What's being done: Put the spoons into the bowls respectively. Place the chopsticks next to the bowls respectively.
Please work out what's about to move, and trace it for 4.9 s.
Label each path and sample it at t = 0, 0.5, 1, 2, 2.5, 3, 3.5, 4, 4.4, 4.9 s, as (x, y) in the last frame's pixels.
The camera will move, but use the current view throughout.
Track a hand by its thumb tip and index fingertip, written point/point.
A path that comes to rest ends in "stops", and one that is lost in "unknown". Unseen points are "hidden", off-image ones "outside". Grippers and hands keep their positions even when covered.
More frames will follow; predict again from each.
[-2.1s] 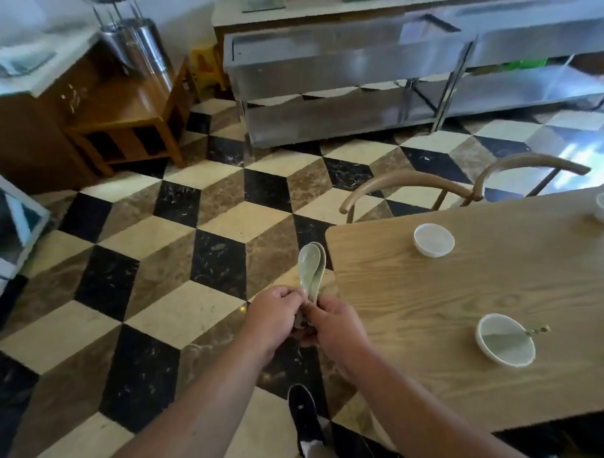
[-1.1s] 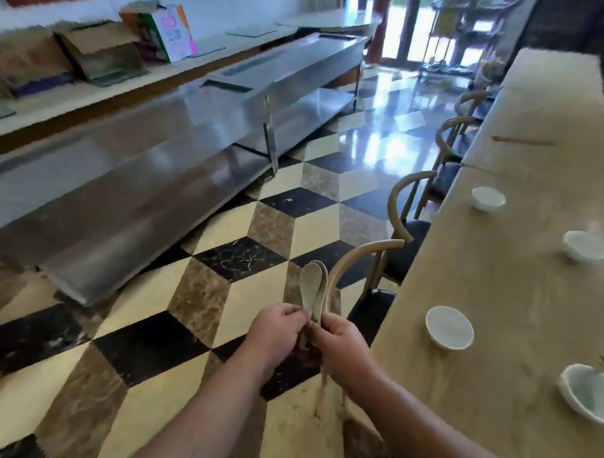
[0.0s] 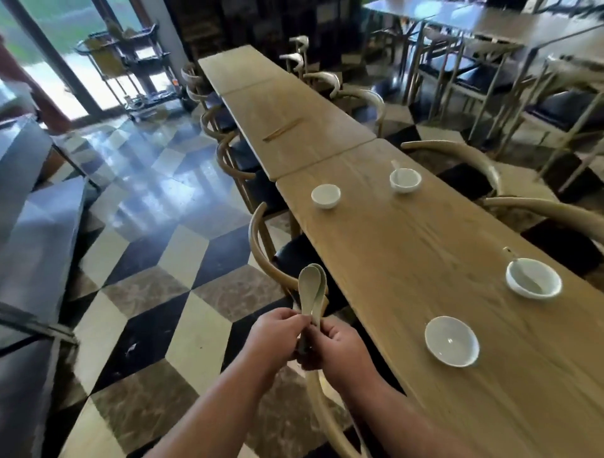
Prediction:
pale green ceramic spoon: (319, 297) (347, 265) (459, 339) (450, 343) (454, 347) (454, 347) (454, 347) (454, 347) hidden hidden
pale green ceramic spoon: (308, 298) (338, 264) (397, 288) (414, 288) (362, 216) (326, 194) (326, 201) stops
left hand: (315, 318)/(317, 323) (321, 271)/(324, 278) (389, 292)/(390, 299) (414, 293)/(414, 297) (365, 222)/(366, 228) (330, 197)/(335, 199) (328, 200)/(331, 202) (334, 205)/(335, 215) (412, 230)/(433, 217) outside
right hand: (304, 322)/(295, 336) (324, 280)/(310, 288) (459, 359)/(455, 360) (480, 354)/(497, 361) (367, 223)/(362, 232) (332, 194)/(328, 198) (331, 196)/(329, 205) (344, 195)/(348, 210) (407, 223)/(451, 236) unknown

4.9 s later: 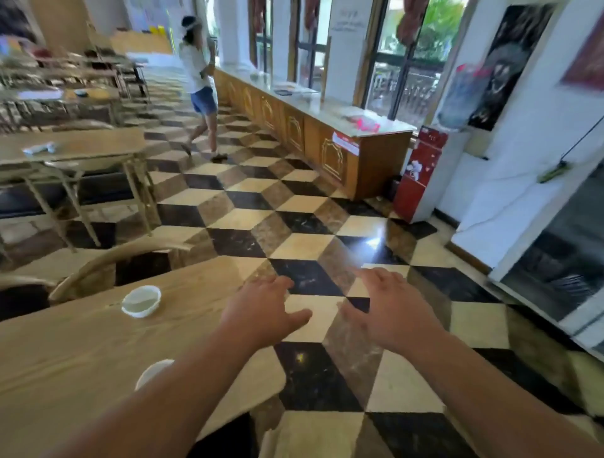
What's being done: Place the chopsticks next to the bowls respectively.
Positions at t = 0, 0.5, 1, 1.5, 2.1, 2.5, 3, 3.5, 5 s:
left hand: (315, 307)/(294, 276) (358, 220)/(339, 206) (318, 155)/(305, 150) (253, 135)/(235, 133) (154, 126)/(133, 127) (76, 125)/(51, 128) outside outside outside
right hand: (336, 297)/(353, 266) (376, 221)/(383, 206) (339, 151)/(341, 144) (267, 125)/(262, 123) (163, 114)/(155, 113) (87, 115)/(78, 117) outside outside outside

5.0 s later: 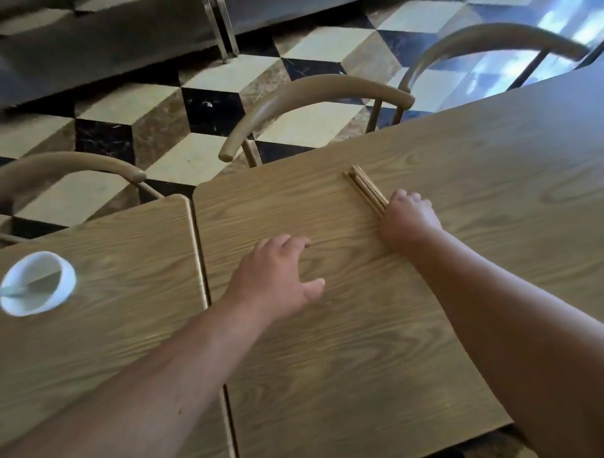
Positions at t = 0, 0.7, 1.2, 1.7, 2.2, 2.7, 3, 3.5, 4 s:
bundle of wooden chopsticks: (379, 201) (261, 331) outside outside outside outside outside outside outside
pair of wooden chopsticks: hidden hidden hidden hidden hidden (1, 433) outside outside outside
left hand: (326, 276)/(310, 236) (207, 349)/(208, 353) outside outside outside outside outside outside outside
right hand: (392, 219)/(403, 205) (234, 324)/(229, 338) outside outside outside outside outside outside outside

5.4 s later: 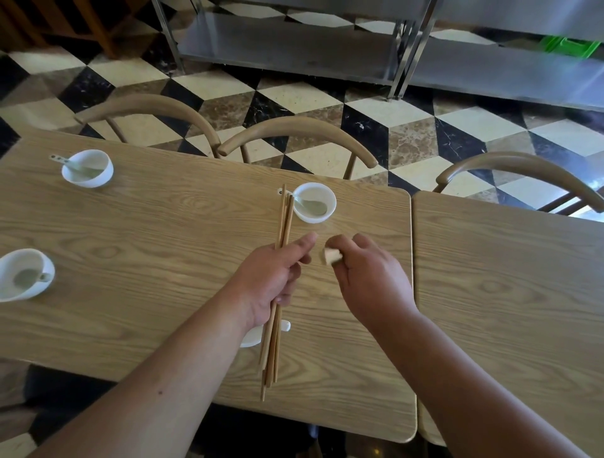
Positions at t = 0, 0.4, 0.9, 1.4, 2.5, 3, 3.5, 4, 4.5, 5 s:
bundle of wooden chopsticks: (277, 288) (286, 307) (285, 311) (277, 301) (235, 314) (209, 317) (200, 313) (148, 300) outside outside
pair of wooden chopsticks: (333, 256) (336, 264) (332, 275) (321, 263) (299, 331) (292, 327) stops
left hand: (316, 236)/(306, 262) (336, 276)/(318, 296) (331, 287)/(324, 299) (316, 280)/(310, 290) (264, 272)/(265, 291) (232, 258)/(234, 285) (209, 267)/(224, 288) (155, 281)/(167, 299) outside outside
right hand: (330, 252)/(331, 252) (332, 269)/(322, 243) (321, 278)/(319, 248) (326, 254)/(314, 255) (299, 337)/(303, 340) (304, 300)/(299, 307) (203, 321)/(189, 336) (153, 303)/(130, 316) outside outside

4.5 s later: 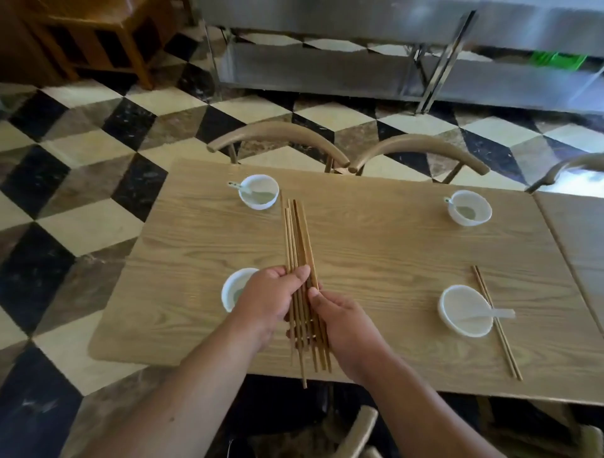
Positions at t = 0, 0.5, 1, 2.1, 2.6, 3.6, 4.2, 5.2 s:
bundle of wooden chopsticks: (303, 288) (283, 274) (291, 261) (296, 261) (276, 265) (251, 271) (8, 244) outside
pair of wooden chopsticks: hidden hidden (347, 264) (309, 262) (317, 255) (308, 298) stops
left hand: (306, 267)/(317, 283) (289, 258)/(298, 274) (299, 244)/(305, 254) (311, 243)/(315, 258) (287, 248)/(293, 257) (259, 258)/(266, 266) (21, 231)/(38, 240) outside
right hand: (312, 289)/(289, 295) (290, 278)/(271, 293) (342, 259)/(333, 258) (308, 242)/(305, 236) (317, 236)/(309, 237) (319, 285)/(323, 281) (3, 271)/outside outside

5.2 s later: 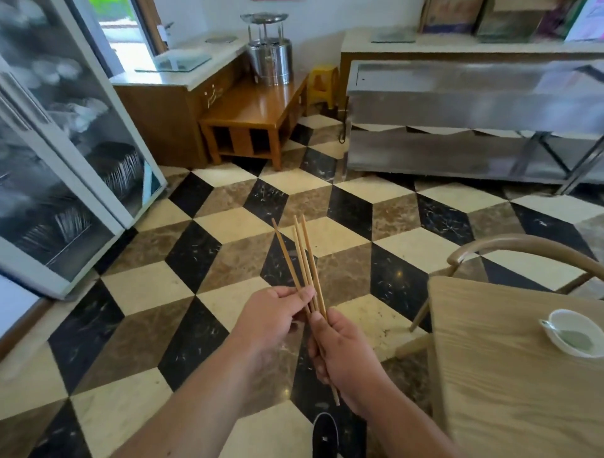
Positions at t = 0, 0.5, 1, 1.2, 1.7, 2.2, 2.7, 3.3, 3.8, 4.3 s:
bundle of wooden chopsticks: (311, 302) (351, 177) (382, 121) (407, 118) (503, 126) outside outside (603, 277) outside outside
pair of wooden chopsticks: hidden hidden (393, 90) (420, 89) (514, 123) outside outside (550, 291) (534, 325) outside
left hand: (313, 287)/(318, 301) (353, 165)/(358, 176) (387, 114)/(387, 122) (415, 109)/(416, 115) (516, 118)/(513, 127) outside outside outside/(599, 279) outside/(602, 304) outside
right hand: (312, 314)/(302, 329) (352, 178)/(341, 193) (387, 118)/(379, 125) (420, 113)/(417, 116) (533, 127)/(537, 119) outside outside (551, 314)/(548, 308) (534, 347)/(524, 338) outside

